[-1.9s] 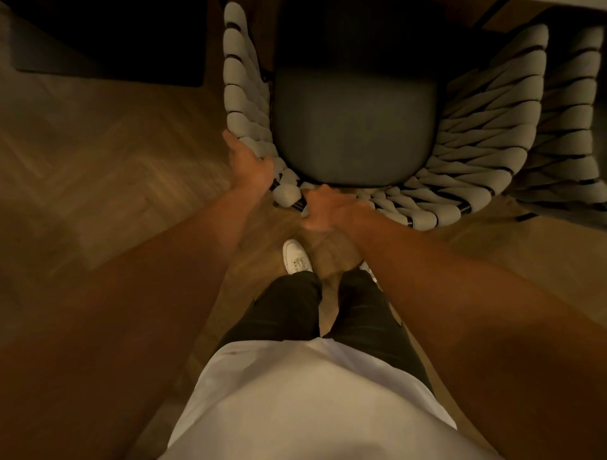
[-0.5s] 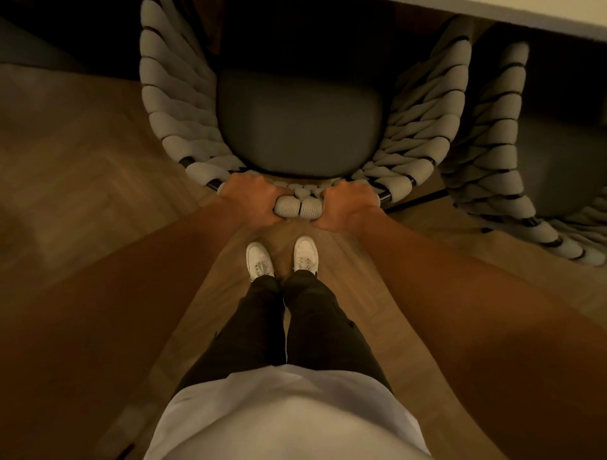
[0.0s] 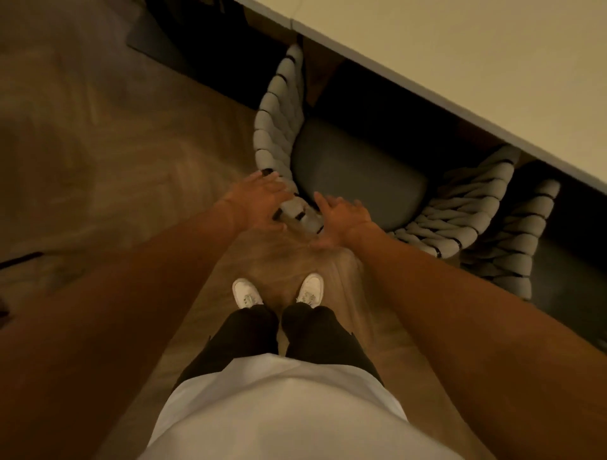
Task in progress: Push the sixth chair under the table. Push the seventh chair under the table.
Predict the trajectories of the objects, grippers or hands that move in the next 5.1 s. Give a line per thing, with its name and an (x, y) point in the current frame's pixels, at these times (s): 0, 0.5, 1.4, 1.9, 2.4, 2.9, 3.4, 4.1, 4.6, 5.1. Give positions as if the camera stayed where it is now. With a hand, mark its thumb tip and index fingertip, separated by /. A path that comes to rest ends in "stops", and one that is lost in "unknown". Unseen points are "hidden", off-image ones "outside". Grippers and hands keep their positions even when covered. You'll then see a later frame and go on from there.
grey woven-back chair: hidden outside outside outside outside outside outside outside (38, 195) (88, 203)
left hand: (286, 225)/(293, 189) (161, 251)/(151, 218) outside outside outside outside outside outside (23, 269)/(31, 250) (31, 314)/(46, 296)
right hand: (307, 241)/(317, 189) (187, 235)/(181, 184) outside outside outside outside outside outside/(2, 198) (51, 245)/(60, 231) (67, 303)/(87, 284)

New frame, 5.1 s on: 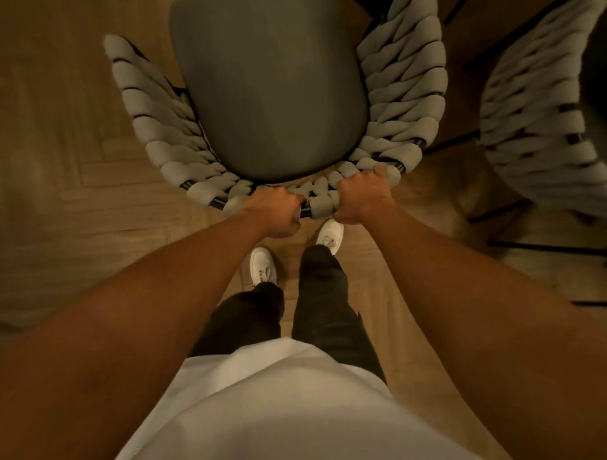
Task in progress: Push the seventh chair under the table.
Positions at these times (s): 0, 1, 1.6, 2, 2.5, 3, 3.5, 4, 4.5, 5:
grey woven-back chair: (277, 106) (343, 1) outside outside outside outside outside outside outside outside
left hand: (297, 218)/(301, 203) (295, 98)/(308, 92) (246, 47)/(260, 48) (248, 30)/(266, 37) outside/(294, 9) outside outside outside outside outside
right hand: (333, 213)/(344, 196) (337, 111)/(346, 103) (278, 73)/(299, 74) (277, 62)/(296, 67) (299, 37)/(318, 45) outside outside outside outside outside

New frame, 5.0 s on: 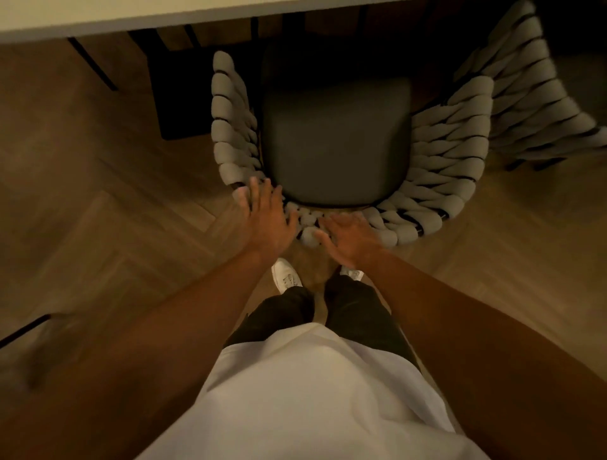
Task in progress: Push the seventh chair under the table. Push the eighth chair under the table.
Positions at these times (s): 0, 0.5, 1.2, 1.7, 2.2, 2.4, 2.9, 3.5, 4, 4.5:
grey woven-back chair: (341, 144) (341, 144) (343, 136) (342, 126) (344, 131) (345, 132) (347, 123) stops
left hand: (294, 208)/(277, 185) (430, 224)/(404, 204) (455, 205)/(443, 187) (472, 181)/(454, 161) (362, 231)/(355, 204) (361, 231)/(344, 202) (374, 207)/(351, 194) (371, 197)/(349, 187) (331, 213)/(311, 176) (214, 304)/(177, 286)
right hand: (318, 230)/(323, 218) (449, 187)/(478, 154) (461, 148)/(482, 129) (466, 125)/(485, 109) (387, 197)/(386, 188) (380, 231)/(379, 204) (396, 202)/(393, 188) (395, 190)/(396, 181) (360, 208)/(340, 164) (236, 282)/(210, 241)

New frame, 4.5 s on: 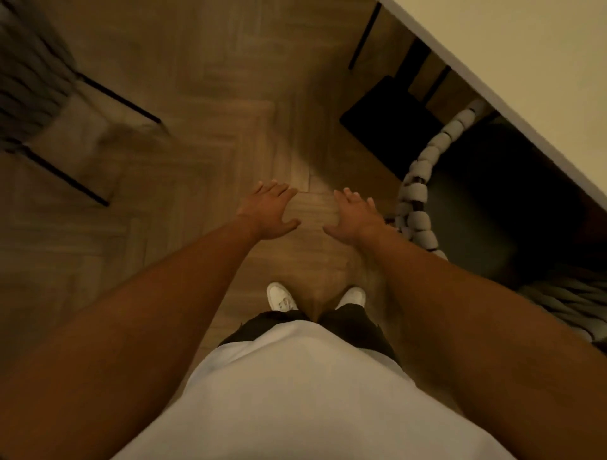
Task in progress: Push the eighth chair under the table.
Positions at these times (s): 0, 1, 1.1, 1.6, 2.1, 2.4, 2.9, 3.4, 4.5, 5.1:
grey woven-back chair: (33, 76) (33, 76) (33, 76) (33, 76) (33, 76) (17, 89) (26, 86) (71, 77) (193, 145) (228, 147)
left hand: (300, 220)/(294, 186) (139, 130)/(115, 120) (125, 123)/(103, 115) (19, 85)/outside outside outside outside/(2, 80) (37, 115)/(40, 107) (108, 215)/(121, 205) (136, 196)/(149, 193)
right hand: (324, 226)/(338, 189) (159, 113)/(152, 89) (143, 107)/(135, 84) (54, 70)/(36, 46) (11, 50)/outside (10, 45)/(8, 48) (35, 60)/(37, 58) (78, 101)/(83, 96) (139, 234)/(158, 223) (158, 223)/(179, 218)

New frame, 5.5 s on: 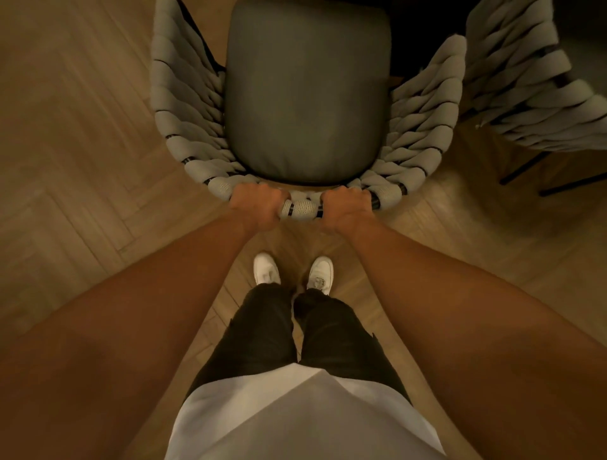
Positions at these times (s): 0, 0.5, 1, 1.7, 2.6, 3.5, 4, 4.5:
grey woven-back chair: (307, 106) (288, 45) (290, 48) (295, 38) (322, 43) (330, 30) stops
left hand: (281, 210)/(286, 199) (254, 148)/(259, 140) (260, 154)/(267, 143) (308, 169)/(312, 138) (413, 134)/(409, 115) (455, 87)/(448, 66) (449, 72)/(423, 64) (235, 47)/(221, 19)
right hand: (322, 219)/(329, 204) (297, 158)/(304, 151) (301, 167)/(311, 154) (335, 136)/(342, 123) (421, 75)/(443, 70) (457, 24)/(475, 15) (451, 13)/outside (280, 62)/(294, 41)

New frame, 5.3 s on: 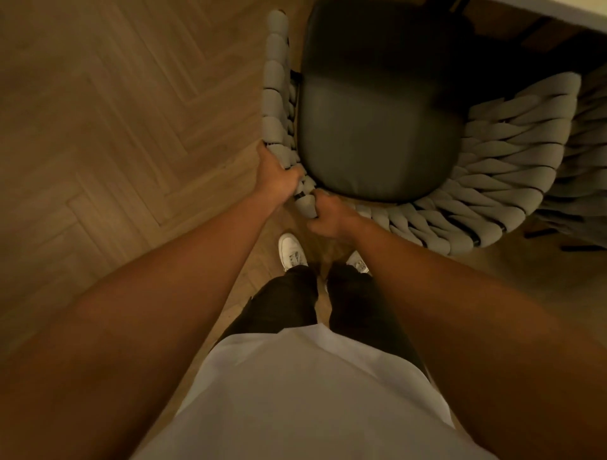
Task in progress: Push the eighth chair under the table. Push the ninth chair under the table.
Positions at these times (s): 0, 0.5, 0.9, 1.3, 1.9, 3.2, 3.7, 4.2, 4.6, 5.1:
grey woven-back chair: (389, 131) (395, 121) (389, 124) (388, 128) (394, 118) (407, 90) stops
left hand: (301, 169)/(274, 144) (298, 142)/(269, 119) (352, 202)/(339, 184) (365, 235)/(364, 212) (370, 208)/(369, 194) (326, 210)/(346, 173) (195, 222)/(189, 184) (131, 131)/(124, 102) (87, 30)/(85, 1) outside
right hand: (307, 225)/(311, 204) (306, 203)/(312, 179) (374, 240)/(379, 214) (384, 239)/(400, 226) (390, 218)/(404, 202) (362, 217)/(382, 183) (227, 198)/(241, 155) (169, 113)/(188, 87) (127, 9)/outside outside

